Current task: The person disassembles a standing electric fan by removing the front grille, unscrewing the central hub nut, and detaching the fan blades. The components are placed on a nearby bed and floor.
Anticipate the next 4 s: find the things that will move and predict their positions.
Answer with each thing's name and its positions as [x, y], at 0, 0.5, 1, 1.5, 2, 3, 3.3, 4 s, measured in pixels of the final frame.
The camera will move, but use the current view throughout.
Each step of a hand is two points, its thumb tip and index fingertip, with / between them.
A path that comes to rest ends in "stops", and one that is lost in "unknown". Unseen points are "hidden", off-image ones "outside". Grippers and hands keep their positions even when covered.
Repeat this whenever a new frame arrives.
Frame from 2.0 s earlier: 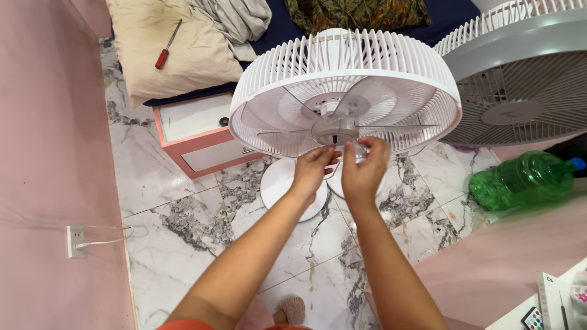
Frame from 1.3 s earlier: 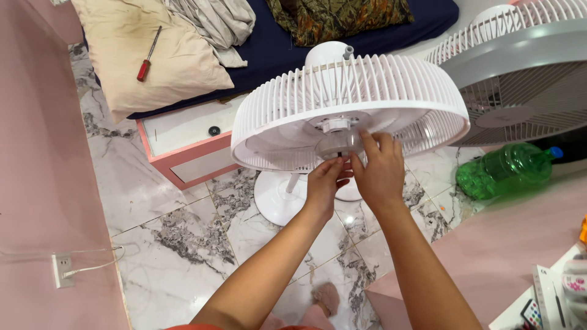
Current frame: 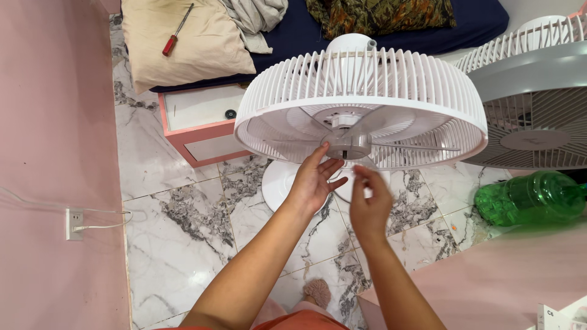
left hand: [323, 146]/[330, 147] [325, 144]/[330, 150] [334, 151]/[317, 149] [338, 167]/[347, 169] [333, 168]/[335, 172] [342, 159]/[321, 161] [342, 157]/[320, 147] [341, 161]/[317, 152]
right hand: [357, 177]/[355, 163] [343, 165]/[364, 145] [342, 159]/[362, 146] [324, 143]/[367, 141] [326, 139]/[358, 141] [373, 139]/[337, 137] [373, 139]/[333, 138] [342, 143]/[372, 141]

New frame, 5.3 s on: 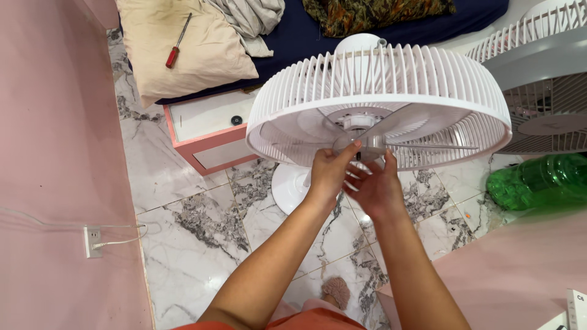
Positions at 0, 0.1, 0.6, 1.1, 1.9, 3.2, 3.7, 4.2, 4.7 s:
left hand: [355, 144]/[342, 152] [360, 143]/[341, 146] [340, 144]/[335, 151] [328, 166]/[329, 159] [329, 151]/[330, 150] [317, 161]/[320, 158] [317, 162]/[317, 156] [335, 164]/[339, 164] [355, 157]/[343, 156]
right hand: [389, 152]/[360, 158] [389, 155]/[373, 162] [375, 154]/[379, 153] [389, 154]/[349, 161] [385, 166]/[388, 150] [377, 175]/[373, 170] [378, 171]/[397, 150] [379, 168]/[384, 149] [376, 177]/[383, 153]

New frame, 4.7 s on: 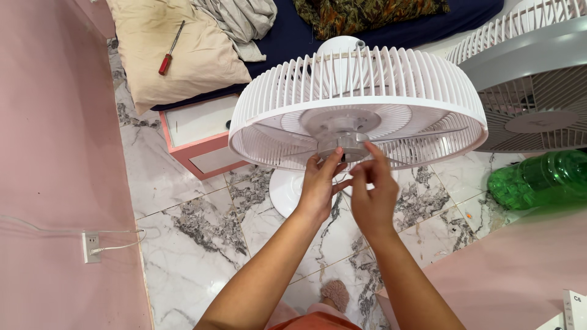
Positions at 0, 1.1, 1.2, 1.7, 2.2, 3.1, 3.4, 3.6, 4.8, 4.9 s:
left hand: [338, 151]/[330, 151] [335, 136]/[347, 147] [335, 137]/[347, 147] [324, 139]/[340, 145] [322, 143]/[335, 146] [320, 136]/[347, 148] [318, 132]/[346, 143] [317, 132]/[344, 142] [326, 139]/[346, 151] [326, 140]/[343, 150]
right hand: [359, 170]/[365, 146] [349, 164]/[349, 161] [347, 163]/[347, 160] [342, 162]/[341, 162] [339, 164]/[359, 161] [337, 164]/[351, 149] [335, 164]/[348, 149] [333, 163]/[347, 150] [334, 163]/[343, 152] [335, 163]/[343, 154]

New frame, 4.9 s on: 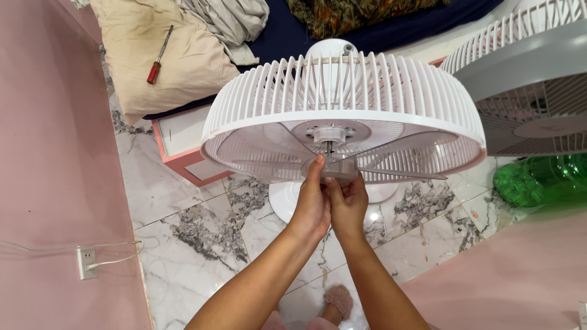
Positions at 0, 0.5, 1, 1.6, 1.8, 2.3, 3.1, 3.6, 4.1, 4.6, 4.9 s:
clear plastic fan blade: [331, 169] [332, 171] [332, 179] [326, 207] [318, 221] [276, 237] [165, 242] [159, 225] [249, 300] outside outside
left hand: [317, 157]/[338, 165] [315, 160]/[338, 166] [315, 168]/[339, 173] [310, 199]/[330, 205] [301, 216]/[320, 223] [260, 234]/[270, 226] [164, 258]/[156, 227] [154, 248]/[160, 205] outside/[257, 271] outside outside
right hand: [328, 179]/[338, 168] [330, 182]/[340, 172] [328, 188]/[341, 176] [327, 220]/[337, 202] [316, 238]/[329, 222] [282, 265]/[294, 241] [188, 275]/[199, 237] [174, 242]/[181, 227] outside/[270, 305] outside outside

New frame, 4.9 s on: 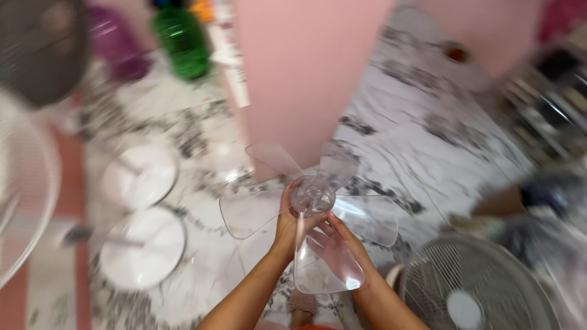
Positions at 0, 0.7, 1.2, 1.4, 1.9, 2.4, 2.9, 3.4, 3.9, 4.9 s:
clear plastic fan blade: [312, 197] [462, 222] [481, 238] [467, 238] [459, 243] [470, 255] hidden hidden hidden hidden
white standing fan: [18, 183] [18, 183] [18, 183] [18, 183] [18, 183] [18, 183] [18, 183] [18, 183] [18, 183] outside
left hand: [326, 216]/[296, 183] [437, 235]/[445, 199] [441, 236]/[443, 231] [432, 238]/[433, 233] [423, 239]/[426, 236] [440, 238]/[438, 228] [316, 207]/[308, 196] [122, 270]/[123, 258] outside outside
right hand: [333, 216]/[319, 216] [448, 252]/[441, 247] [464, 255]/[457, 251] [454, 253]/[447, 250] [448, 259]/[442, 254] [468, 274]/[466, 272] [399, 201]/[384, 197] [213, 201]/[206, 200] outside outside

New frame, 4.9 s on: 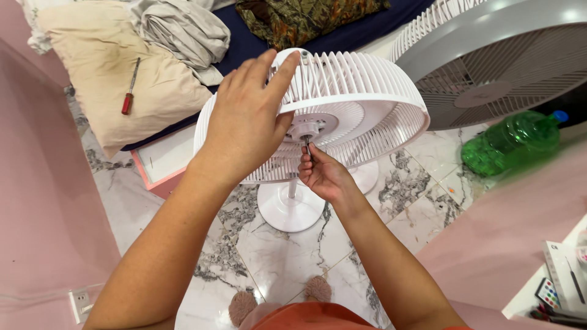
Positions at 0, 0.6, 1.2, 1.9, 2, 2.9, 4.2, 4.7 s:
left hand: [286, 115]/[293, 53] [272, 105]/[291, 57] [272, 102]/[294, 53] [271, 102]/[289, 53] [267, 101]/[287, 51] [273, 95]/[288, 48] [266, 86]/[286, 43] [264, 84]/[283, 41]
right hand: [312, 143]/[305, 150] [307, 144]/[306, 149] [307, 144]/[308, 150] [313, 141]/[315, 140] [315, 136]/[319, 133] [306, 122]/[310, 124] [313, 125]/[303, 124] [304, 117]/[312, 127]

